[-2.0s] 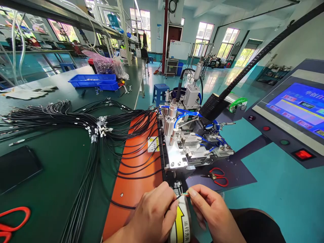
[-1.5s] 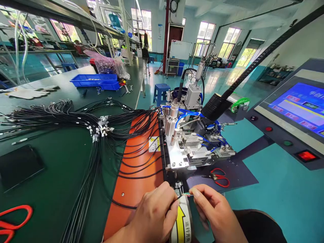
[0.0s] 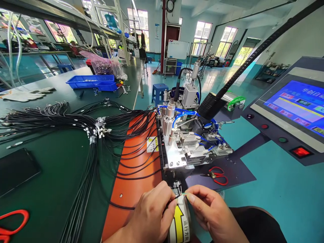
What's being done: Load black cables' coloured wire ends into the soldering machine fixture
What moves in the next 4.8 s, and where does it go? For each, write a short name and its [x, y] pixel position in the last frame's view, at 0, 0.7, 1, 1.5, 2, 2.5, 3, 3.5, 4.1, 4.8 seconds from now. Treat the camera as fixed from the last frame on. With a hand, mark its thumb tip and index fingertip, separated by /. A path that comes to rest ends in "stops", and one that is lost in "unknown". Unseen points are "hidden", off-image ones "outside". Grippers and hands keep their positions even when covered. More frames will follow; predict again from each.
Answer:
left hand: [173, 201]/[173, 206] [172, 202]/[173, 209] [172, 204]/[173, 211] [172, 204]/[174, 210] [173, 202]/[174, 208] [173, 202]/[173, 208] [171, 203]/[175, 211] [172, 204]/[177, 210] [175, 208]/[176, 214] [174, 202]/[177, 206]
right hand: [187, 195]/[185, 202] [189, 198]/[190, 206] [188, 198]/[189, 207] [191, 195]/[190, 207] [189, 202]/[186, 205] [188, 203]/[186, 207] [189, 204]/[189, 210] [188, 205]/[189, 211] [191, 199]/[189, 207] [188, 192]/[185, 201]

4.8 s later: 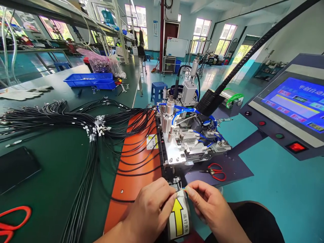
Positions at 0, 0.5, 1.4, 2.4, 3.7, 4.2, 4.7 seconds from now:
left hand: [174, 196]/[177, 200] [173, 196]/[176, 200] [166, 186]/[177, 180] [161, 186]/[174, 181] [163, 185]/[175, 182] [164, 185]/[175, 182] [168, 185]/[176, 186]
right hand: [187, 187]/[184, 196] [186, 187]/[186, 195] [183, 175]/[181, 182] stops

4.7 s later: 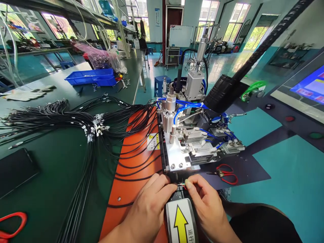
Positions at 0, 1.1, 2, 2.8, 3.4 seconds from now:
left hand: [170, 193]/[180, 194] [167, 197]/[184, 186] [173, 195]/[182, 193] stops
right hand: [188, 182]/[185, 189] [189, 184]/[185, 187] [189, 188]/[188, 195] [189, 180]/[184, 181] [188, 179]/[185, 182]

